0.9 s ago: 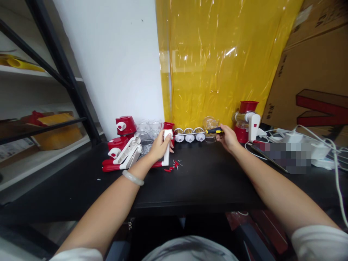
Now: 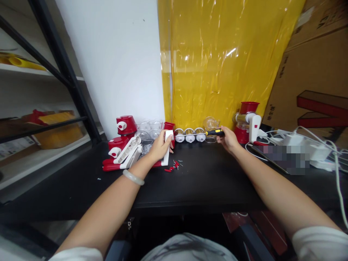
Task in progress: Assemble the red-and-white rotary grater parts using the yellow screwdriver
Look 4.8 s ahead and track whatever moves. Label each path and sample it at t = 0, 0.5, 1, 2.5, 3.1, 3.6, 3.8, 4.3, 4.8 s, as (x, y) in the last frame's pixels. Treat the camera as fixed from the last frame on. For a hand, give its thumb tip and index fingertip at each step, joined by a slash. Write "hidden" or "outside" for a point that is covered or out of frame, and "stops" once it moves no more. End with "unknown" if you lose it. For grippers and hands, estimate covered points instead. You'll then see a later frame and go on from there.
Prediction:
right hand: (220, 125)/(219, 129) (220, 126)/(220, 134) (219, 128)/(220, 138) (217, 128)/(216, 132) stops

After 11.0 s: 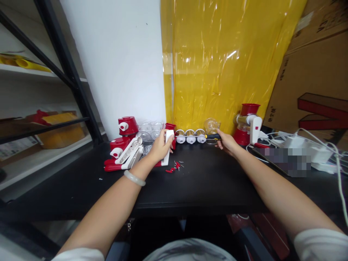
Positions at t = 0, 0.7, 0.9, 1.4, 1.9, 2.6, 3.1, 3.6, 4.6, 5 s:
right hand: (217, 129)/(217, 138) (216, 129)/(217, 139) (217, 129)/(216, 138) (217, 130)/(219, 131) (218, 130)/(220, 131) (217, 129)/(218, 132) (218, 128)/(218, 135) unknown

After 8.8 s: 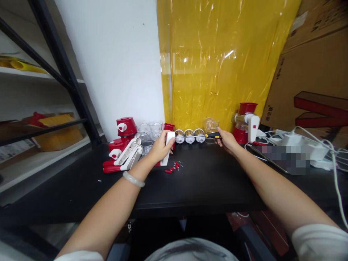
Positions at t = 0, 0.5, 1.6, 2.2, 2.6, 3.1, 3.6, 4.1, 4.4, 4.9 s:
white crank handle with red grip: (167, 151) (169, 147) (168, 151) (167, 149) (167, 148) (170, 141) (171, 141) (167, 150) (167, 148) (169, 147)
left hand: (174, 138)/(173, 135) (175, 141)/(173, 132) (175, 138)/(174, 136) (173, 137)/(171, 133) (174, 139)/(173, 132) (177, 144)/(174, 132) (179, 147)/(176, 134) (176, 139)/(172, 135) stops
right hand: (217, 128)/(217, 136) (217, 128)/(219, 137) (216, 131)/(215, 129) (217, 126)/(216, 132) (217, 126)/(217, 136) (217, 127)/(218, 136) (218, 130)/(221, 141) (216, 132)/(213, 135) (217, 126)/(217, 135) (223, 126)/(224, 131)

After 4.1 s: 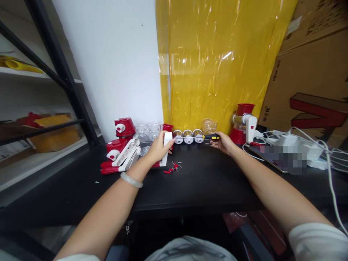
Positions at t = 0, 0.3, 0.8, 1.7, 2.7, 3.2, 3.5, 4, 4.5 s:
yellow-and-black screwdriver: (207, 137) (208, 136) (210, 138) (211, 130) (208, 131) (209, 130) (208, 132) (207, 132) (205, 133)
left hand: (175, 140)/(171, 136) (175, 142)/(171, 135) (177, 140)/(172, 132) (168, 129)/(167, 135) (169, 130)/(168, 136) (169, 129)/(169, 138) (169, 129)/(168, 139) (168, 131)/(168, 138) (166, 131)/(164, 134)
right hand: (215, 133)/(212, 135) (216, 127)/(215, 135) (221, 126)/(222, 131) (230, 119)/(224, 126) (225, 120)/(220, 126) (225, 121)/(222, 125) (225, 122)/(223, 125) (221, 122)/(219, 127) (216, 123)/(214, 131)

